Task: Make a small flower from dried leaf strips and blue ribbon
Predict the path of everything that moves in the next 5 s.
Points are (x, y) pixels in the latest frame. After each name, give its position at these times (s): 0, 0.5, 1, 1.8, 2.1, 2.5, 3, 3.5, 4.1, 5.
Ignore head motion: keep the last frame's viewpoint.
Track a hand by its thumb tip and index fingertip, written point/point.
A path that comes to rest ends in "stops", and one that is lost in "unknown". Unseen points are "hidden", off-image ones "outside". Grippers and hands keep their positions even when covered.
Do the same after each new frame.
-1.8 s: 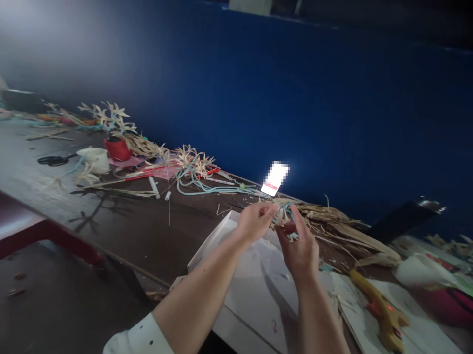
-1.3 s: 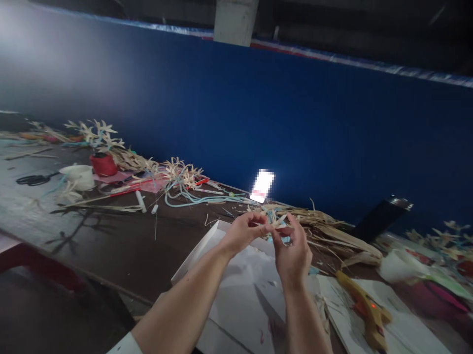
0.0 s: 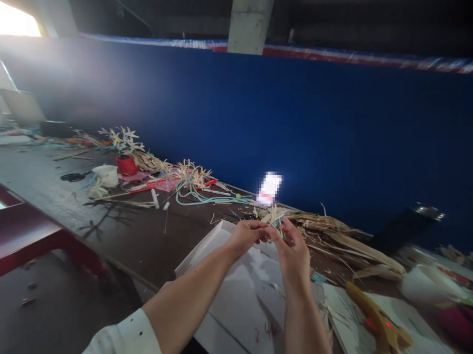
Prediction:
small dried leaf flower: (274, 217) (278, 221) (278, 222) (285, 207) (283, 214) (284, 215) (284, 216) (281, 219) (285, 218) (267, 213)
left hand: (272, 229)/(272, 230) (277, 235)/(275, 237) (277, 234)/(275, 237) (256, 227)/(259, 222) (259, 228)/(265, 223) (256, 220)/(260, 216) (255, 227)/(259, 225) (262, 242)/(267, 240) (248, 218)/(251, 218) (252, 209)/(251, 209)
right hand: (272, 229)/(284, 220) (276, 230)/(275, 228) (275, 231)/(273, 230) (282, 212)/(282, 213) (279, 221)/(278, 222) (279, 222)/(278, 223) (279, 222)/(278, 224) (276, 223)/(276, 228) (280, 222)/(277, 226) (267, 223)/(265, 221)

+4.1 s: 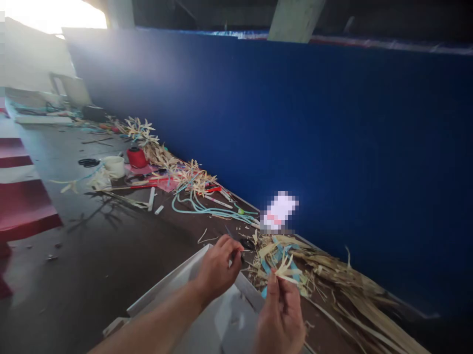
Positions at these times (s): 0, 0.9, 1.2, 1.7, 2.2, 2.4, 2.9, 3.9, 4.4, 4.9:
small dried leaf flower: (285, 270) (261, 260) (256, 259) (256, 260) (261, 260) (259, 261) (254, 259) (247, 257) stops
left hand: (239, 252)/(243, 252) (243, 247)/(244, 243) (233, 241)/(247, 247) (250, 265)/(252, 253) (252, 267)/(253, 255) (252, 269)/(254, 258) (248, 256)/(240, 264) (242, 248)/(238, 254) stops
right hand: (276, 278)/(273, 275) (257, 275)/(256, 269) (256, 273)/(255, 265) (257, 272)/(257, 263) (258, 269)/(258, 264) (258, 269)/(258, 264) (253, 270)/(252, 265) (245, 271)/(245, 265) (243, 271)/(243, 266) (242, 273)/(241, 266)

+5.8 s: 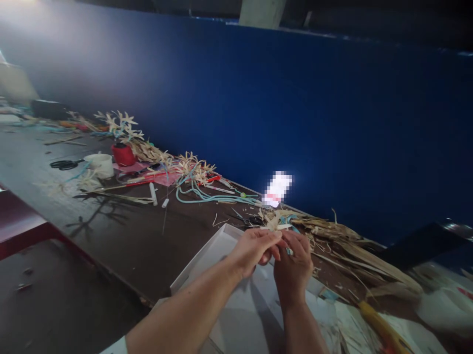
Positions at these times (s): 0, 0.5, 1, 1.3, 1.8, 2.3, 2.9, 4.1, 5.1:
left hand: (282, 229)/(285, 248) (285, 240)/(281, 251) (285, 240)/(281, 251) (287, 239)/(279, 251) (294, 257)/(285, 258) (289, 242)/(291, 253) (286, 236)/(289, 247) (286, 241)/(284, 251) (282, 236)/(276, 244)

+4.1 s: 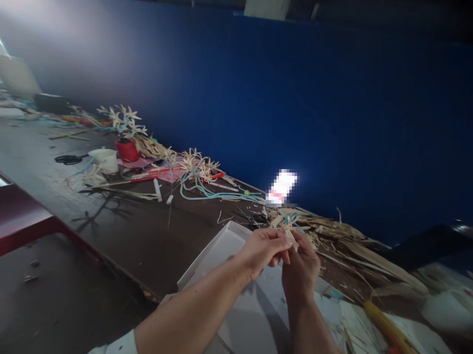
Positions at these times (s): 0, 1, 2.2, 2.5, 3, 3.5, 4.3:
left hand: (294, 240)/(292, 250) (291, 235)/(284, 243) (289, 233)/(282, 240) (283, 243)/(285, 237) (280, 228)/(281, 221) (276, 223)/(273, 232) (274, 227)/(274, 233)

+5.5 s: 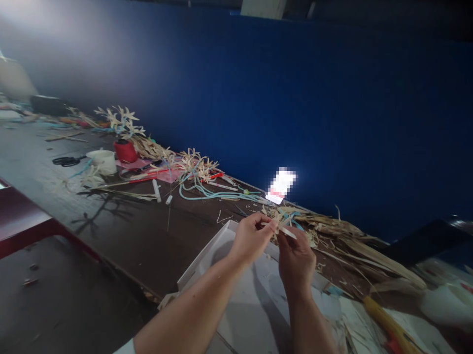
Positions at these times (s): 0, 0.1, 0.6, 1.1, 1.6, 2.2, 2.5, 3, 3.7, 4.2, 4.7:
small dried leaf flower: (280, 226) (281, 226) (279, 227) (279, 222) (283, 222) (286, 219) (286, 218) (289, 219) (281, 220) (279, 221) (275, 220)
left hand: (277, 221)/(275, 227) (279, 224)/(276, 227) (276, 223)/(274, 227) (273, 214)/(270, 212) (279, 228)/(280, 226) (277, 226)/(279, 226) (278, 228)/(279, 227) (280, 230)/(283, 228) (275, 225)/(275, 223) (273, 225)/(272, 223) (269, 224)/(268, 222)
right hand: (280, 231)/(279, 228) (281, 231)/(280, 228) (280, 232)/(278, 227) (279, 229)/(279, 229) (283, 228)/(283, 226) (282, 230)/(284, 221) (283, 229)/(282, 223) (283, 227)/(281, 224) (281, 228)/(283, 221) (282, 228)/(281, 227) (284, 228)/(270, 234)

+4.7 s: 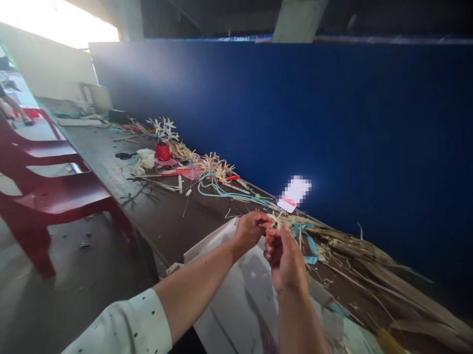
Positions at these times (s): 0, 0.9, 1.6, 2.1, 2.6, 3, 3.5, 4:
small dried leaf flower: (278, 220) (277, 219) (280, 223) (277, 218) (271, 209) (276, 213) stops
right hand: (282, 226)/(270, 231) (273, 227)/(268, 231) (275, 226)/(263, 227) (273, 227)/(266, 229) (291, 228)/(297, 229) (287, 228)/(292, 225) (289, 228)/(292, 221) (289, 229)/(295, 225)

